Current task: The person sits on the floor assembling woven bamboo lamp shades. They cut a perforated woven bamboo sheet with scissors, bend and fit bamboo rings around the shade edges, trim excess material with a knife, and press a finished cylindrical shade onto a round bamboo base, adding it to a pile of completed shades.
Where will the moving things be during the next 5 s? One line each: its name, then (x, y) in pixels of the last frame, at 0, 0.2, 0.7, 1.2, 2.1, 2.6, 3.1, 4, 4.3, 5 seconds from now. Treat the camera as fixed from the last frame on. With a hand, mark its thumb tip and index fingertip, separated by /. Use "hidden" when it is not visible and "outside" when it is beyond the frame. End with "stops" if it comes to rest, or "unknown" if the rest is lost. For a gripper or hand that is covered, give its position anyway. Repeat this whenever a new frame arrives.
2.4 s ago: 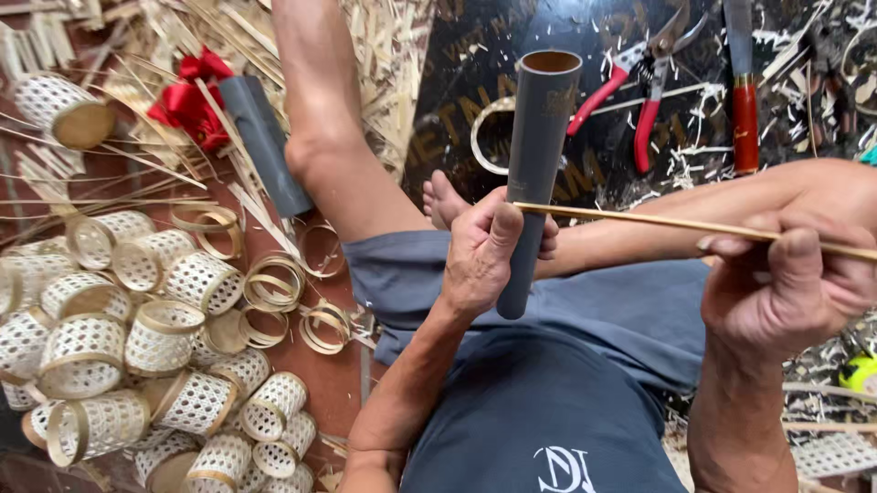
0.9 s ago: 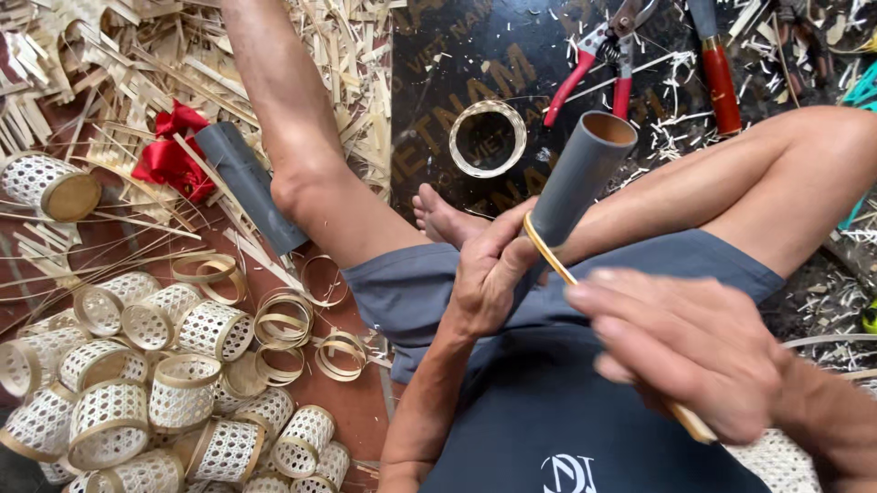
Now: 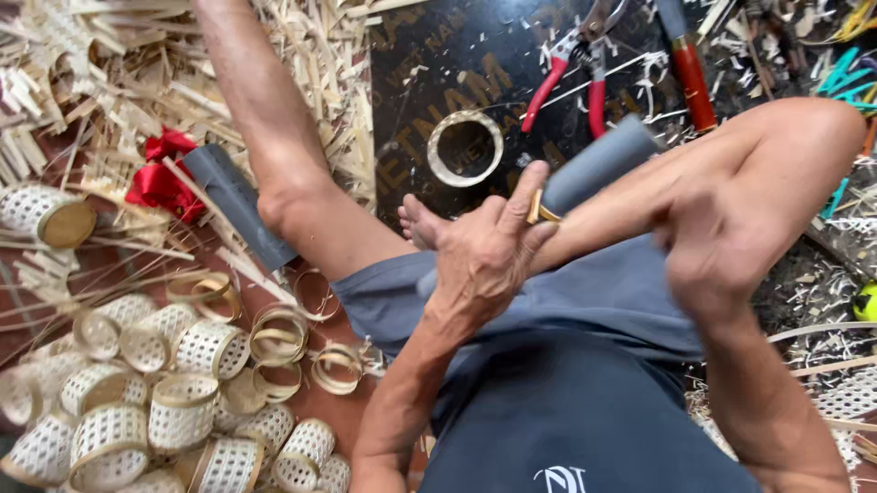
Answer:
narrow gray plastic pipe: (548, 203) (540, 214) (572, 294) (511, 222) (354, 155) stops
thin bamboo strip: (540, 210) (555, 214) (552, 301) (479, 239) (479, 179) (509, 259) (501, 246) (494, 226) (473, 250) (470, 273)
dark metal pliers: (762, 34) (762, 34) (762, 34) (762, 34) (762, 34) hidden hidden (725, 156) (586, 274) (580, 313)
left hand: (546, 224)/(527, 165) (547, 232)/(547, 175) (530, 293)/(564, 304) (487, 243)/(501, 232) (357, 164)/(383, 130) (491, 269)/(503, 257) (492, 257)/(505, 243) (516, 253)/(528, 252) (530, 263)/(537, 256) (532, 299)/(526, 295)
right hand: (626, 204)/(620, 201) (563, 238)/(567, 238) (578, 320)/(579, 234) (513, 242)/(507, 192) (551, 150)/(527, 150) (763, 45)/(772, 17) (782, 47)/(809, 9) (708, 224)/(709, 182) (591, 302)/(597, 282) (590, 336)/(582, 341)

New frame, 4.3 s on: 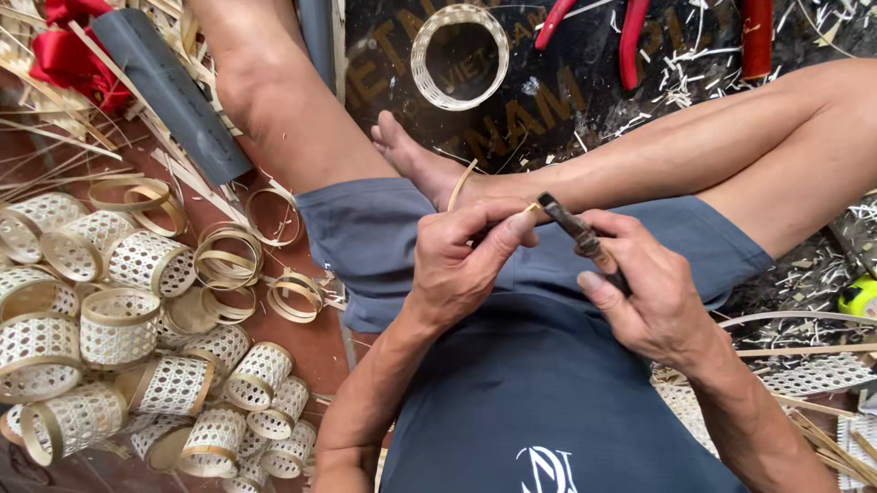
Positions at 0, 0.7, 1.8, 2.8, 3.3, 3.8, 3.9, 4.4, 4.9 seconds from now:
thin bamboo strip: (456, 196) (449, 221) (426, 240) (403, 206) (406, 212) (421, 216) (415, 217) (402, 218) (400, 179)
dark metal pliers: (586, 242) (562, 277) (562, 288) (579, 211) (542, 260) (539, 278) (537, 274) (536, 282) hidden
left hand: (523, 221)/(532, 213) (517, 263)/(511, 256) (528, 280)/(508, 269) (276, 209)/(300, 194) (498, 242)/(494, 232) (493, 266)/(486, 259) (494, 260)/(486, 255) (485, 257)/(479, 249) (382, 198)/(383, 174)
right hand: (584, 273)/(595, 251) (574, 306)/(563, 309) (566, 309)/(576, 297) (581, 240)/(574, 222) (557, 279)/(576, 271) (559, 306)/(561, 309) (558, 303)/(555, 291) (547, 301)/(561, 291) (409, 142)/(392, 143)

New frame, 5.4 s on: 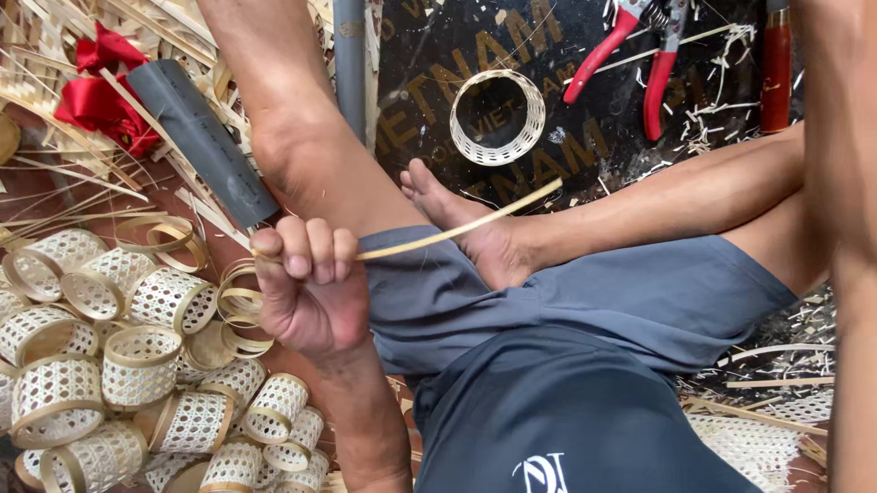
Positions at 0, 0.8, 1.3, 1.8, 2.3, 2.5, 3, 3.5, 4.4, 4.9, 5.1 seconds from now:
thin bamboo strip: (425, 241) (722, 164) (757, 201) (639, 194) (610, 242) (596, 244) (550, 169) (580, 267) (548, 185) (551, 165) (546, 156)
woven bamboo cylinder shade: (497, 116) (528, 157) (553, 199) stops
left hand: (263, 266)/(273, 253) (477, 119)/(476, 114) (512, 142)/(510, 108) (502, 195)/(494, 181) (459, 240)/(474, 214) (505, 294)/(512, 277) (518, 278)/(539, 260) (433, 252)/(436, 210) (513, 276)/(529, 264) (527, 270)/(543, 239) (525, 259)/(540, 228)
right hand: (415, 158)/(385, 190) outside/(851, 236) (837, 214)/(805, 215) (827, 198)/(788, 193) (764, 209)/(732, 200) (705, 299)/(684, 281) (589, 254)/(582, 238) (723, 346)/(700, 322) (595, 268)/(601, 256) (591, 257)/(588, 246) (582, 246)/(584, 236)

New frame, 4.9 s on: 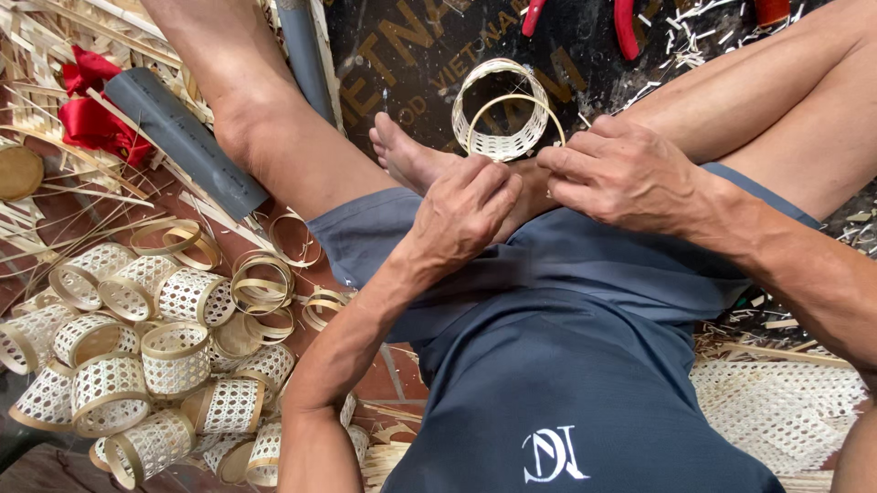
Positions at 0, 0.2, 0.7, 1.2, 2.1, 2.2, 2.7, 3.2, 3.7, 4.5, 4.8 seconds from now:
thin bamboo strip: (517, 96) (511, 87) (497, 72) (505, 62) (512, 58) (514, 54) (514, 45) (506, 56) (503, 58) (503, 47) (510, 51)
woven bamboo cylinder shade: (500, 111) (500, 111) (493, 108) (498, 104) (494, 91) (498, 89) (501, 86) (494, 93) (487, 99) (478, 89) (480, 85)
left hand: (509, 216)/(520, 179) (505, 204)/(515, 168) (491, 191)/(500, 158) (501, 150)/(499, 148) (498, 161)/(508, 135) (489, 155)/(502, 133) (508, 140)/(507, 129) (501, 135)/(495, 135) (490, 161)/(498, 146) (497, 147)/(478, 143) (493, 143)/(478, 146)
right hand: (576, 191)/(571, 179) (567, 181)/(568, 170) (542, 181)/(540, 170) (550, 182)/(553, 170) (537, 194)/(531, 182) (531, 182)/(527, 173) (535, 179)/(544, 175) (544, 173)/(539, 161) (538, 171)/(530, 156) (512, 144)/(512, 132) (523, 140)/(526, 134)

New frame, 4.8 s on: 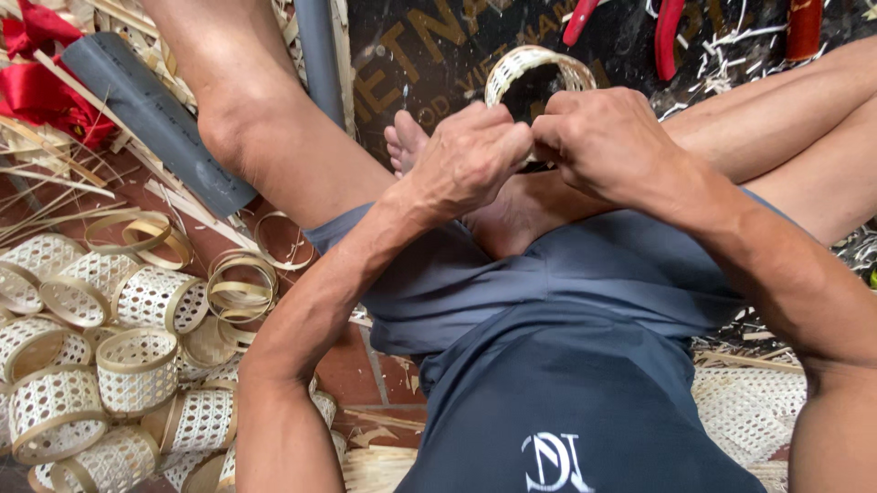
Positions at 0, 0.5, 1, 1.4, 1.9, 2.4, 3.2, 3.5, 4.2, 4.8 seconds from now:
thin bamboo strip: (548, 60) (535, 78) (532, 87) (533, 77) (529, 73) (501, 199) (506, 190) (477, 192) (467, 181) (472, 157)
woven bamboo cylinder shade: (540, 99) (531, 101) (529, 108) (531, 110) (526, 113) (488, 175) (485, 186) (468, 185) (466, 174) (470, 163)
left hand: (522, 154)/(508, 155) (514, 178)/(509, 167) (507, 191)/(526, 160) (508, 184)/(526, 158) (507, 176)/(526, 155) (462, 292)/(480, 257) (495, 287)/(491, 261) (464, 280)/(476, 248) (447, 256)/(451, 230) (438, 244)/(441, 216)
right hand: (550, 151)/(554, 146) (553, 157)/(547, 157) (545, 156)/(550, 148) (592, 160)/(572, 137) (563, 116)/(576, 77) (601, 242)/(586, 243) (534, 202)/(534, 188) (522, 258)/(493, 236) (512, 224)/(498, 214) (519, 228)/(493, 209)

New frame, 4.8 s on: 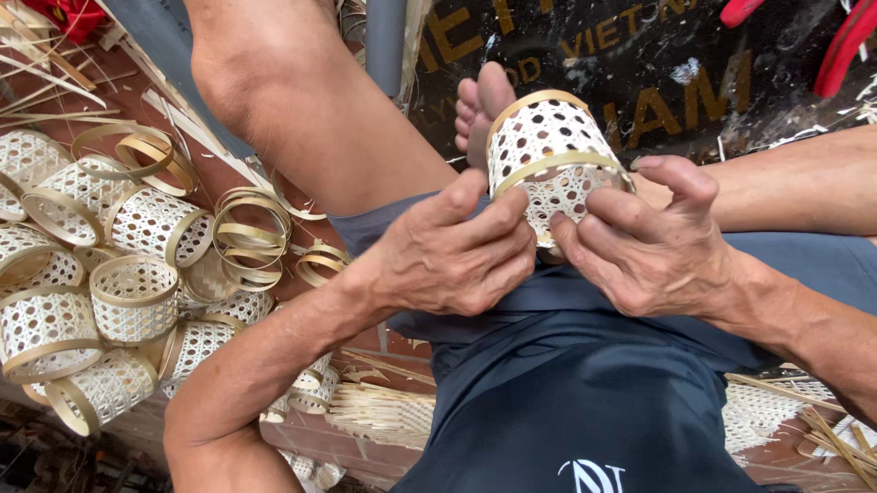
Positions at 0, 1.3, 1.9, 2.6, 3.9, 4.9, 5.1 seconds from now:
thin bamboo strip: (559, 160) (546, 159) (539, 162) (538, 164) (549, 156) (556, 134) (554, 138)
woven bamboo cylinder shade: (555, 167) (542, 163) (537, 164) (538, 167) (548, 176) (553, 184) (548, 187)
left hand: (500, 265)/(514, 238) (514, 248)/(512, 228) (515, 251)/(506, 234) (516, 251)/(513, 233) (483, 260)/(502, 228) (519, 144)/(525, 130) (519, 160)/(532, 130)
right hand: (586, 247)/(563, 222) (582, 229)/(575, 199) (581, 234)/(565, 207) (573, 237)/(555, 209) (581, 255)/(563, 243) (576, 147)/(607, 153) (577, 147)/(604, 148)

